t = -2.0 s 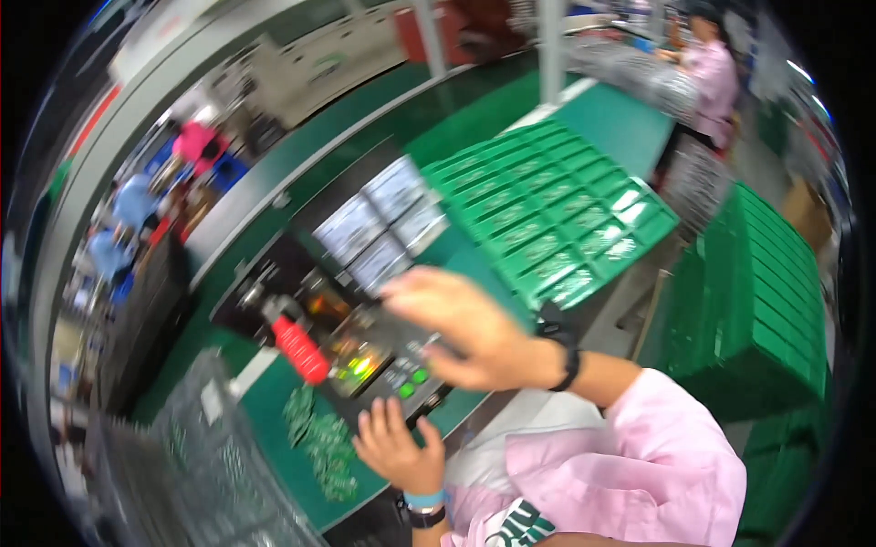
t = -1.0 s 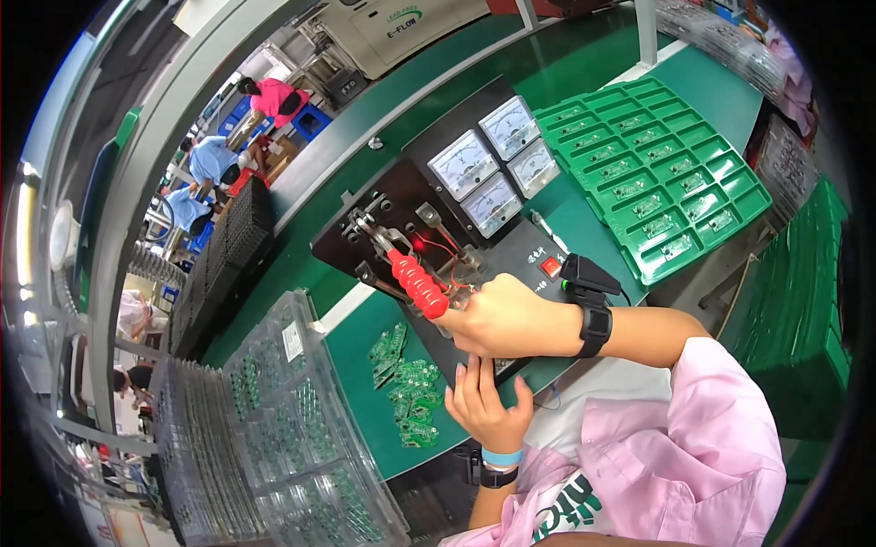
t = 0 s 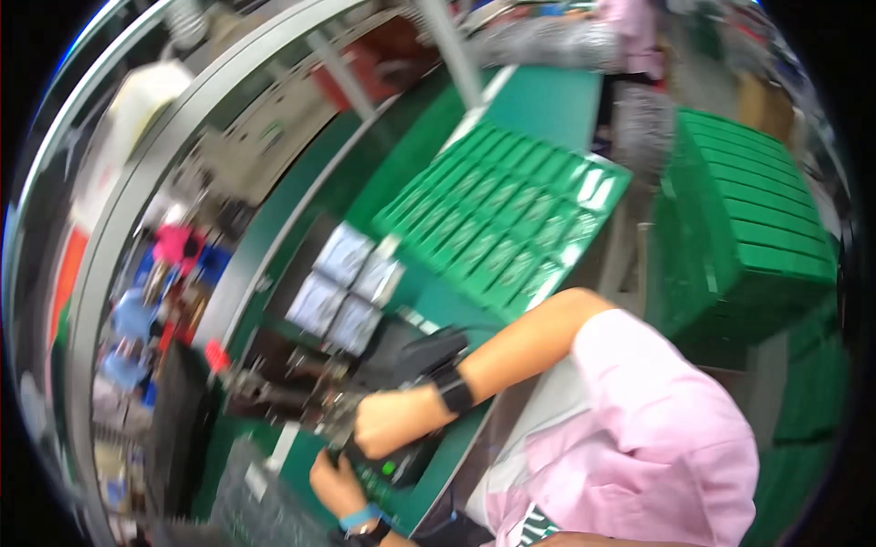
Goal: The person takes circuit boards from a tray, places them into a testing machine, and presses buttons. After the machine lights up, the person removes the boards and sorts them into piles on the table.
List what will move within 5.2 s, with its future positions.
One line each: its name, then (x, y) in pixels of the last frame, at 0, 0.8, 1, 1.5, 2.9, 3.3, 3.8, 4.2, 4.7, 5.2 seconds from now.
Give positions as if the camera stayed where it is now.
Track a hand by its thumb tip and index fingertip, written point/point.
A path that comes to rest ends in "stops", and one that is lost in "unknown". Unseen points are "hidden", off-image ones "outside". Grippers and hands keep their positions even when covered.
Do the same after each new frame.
red-handled clamp lever: (216, 357) (216, 357) (216, 357) (214, 356) (221, 337) (226, 333) (223, 334) (221, 314) (230, 322) (219, 312)
small green circuit board: hidden (369, 427) (366, 404) (366, 403) (364, 416) (368, 423) (366, 424) hidden hidden hidden
left hand: (341, 458)/(327, 453) (371, 448)/(365, 435) (372, 428)/(368, 413) (411, 419)/(372, 403) (430, 403)/(373, 396) (436, 409)/(377, 404) (440, 410)/(387, 404) outside/(293, 509) outside outside/(229, 530)
right hand: (380, 441)/(384, 435) (440, 181)/(442, 171) (428, 180)/(435, 165) (243, 378)/(229, 348) (215, 365)/(215, 338) (216, 363)/(217, 340) (214, 362)/(215, 339) (211, 348)/(209, 329) (219, 355)/(216, 336) (217, 359)/(196, 319)

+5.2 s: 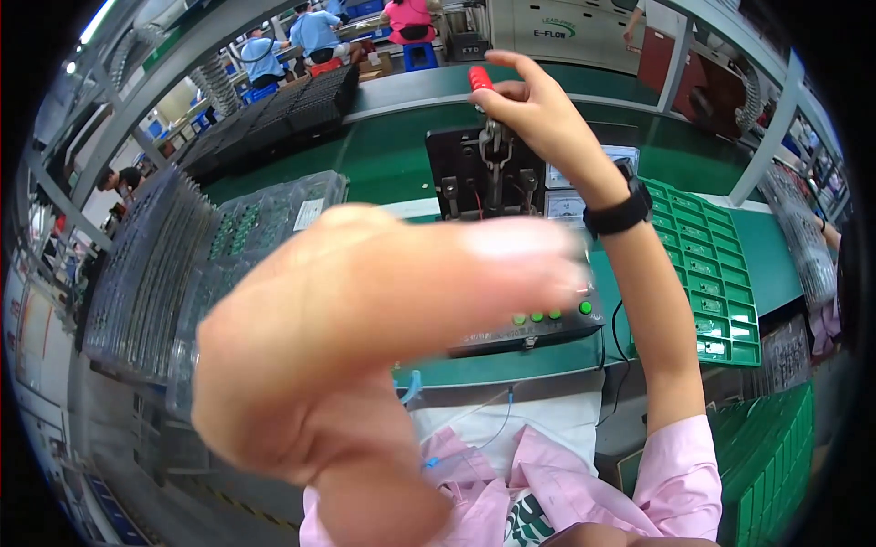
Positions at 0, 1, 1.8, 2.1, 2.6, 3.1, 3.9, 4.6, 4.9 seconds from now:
red-handled clamp lever: (480, 81) (490, 248) (481, 62) (484, 98) (484, 98) (484, 98) (484, 98) (468, 95) (465, 97)
small green circuit board: hidden hidden hidden hidden (409, 275) (390, 276) (506, 273) (507, 272) (499, 272)
left hand: (381, 412)/(406, 229) (490, 358)/(456, 323) (491, 358)/(470, 328) (411, 311)/(404, 298) (396, 282)/(395, 268) (382, 285)/(386, 271) (486, 316)/(496, 275) (521, 333)/(503, 275) (522, 339)/(503, 275)
right hand: (476, 101)/(486, 60) (534, 361)/(527, 336) (486, 156)/(467, 109) (513, 303)/(501, 288) (496, 311)/(499, 305) (608, 230)/(616, 223) (641, 163)/(653, 146) (458, 107)/(457, 93) (458, 111)/(455, 99)

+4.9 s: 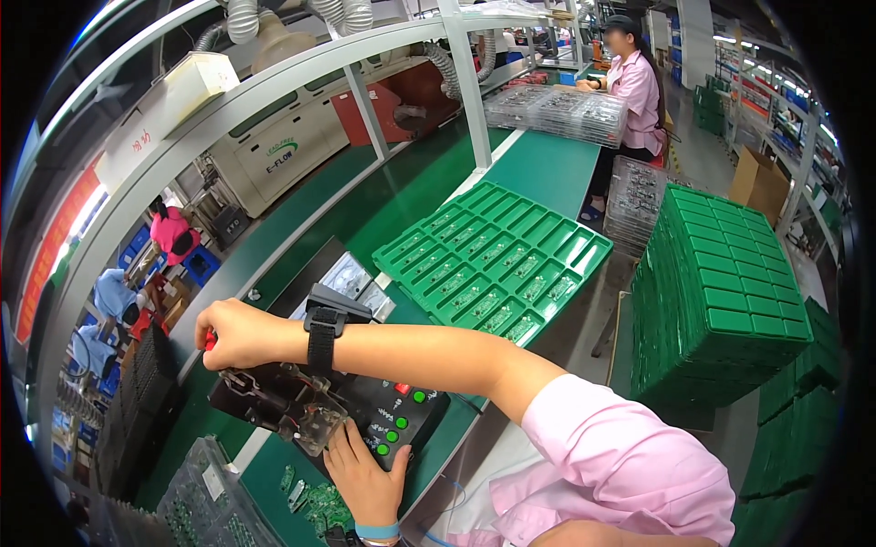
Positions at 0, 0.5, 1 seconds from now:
red-handled clamp lever: (211, 342) (290, 414) (290, 414)
left hand: (406, 448)/(348, 425) (411, 479)/(370, 462) (399, 489)/(366, 469)
right hand: (212, 360)/(207, 348) (356, 452)/(311, 429) (430, 456)/(400, 445)

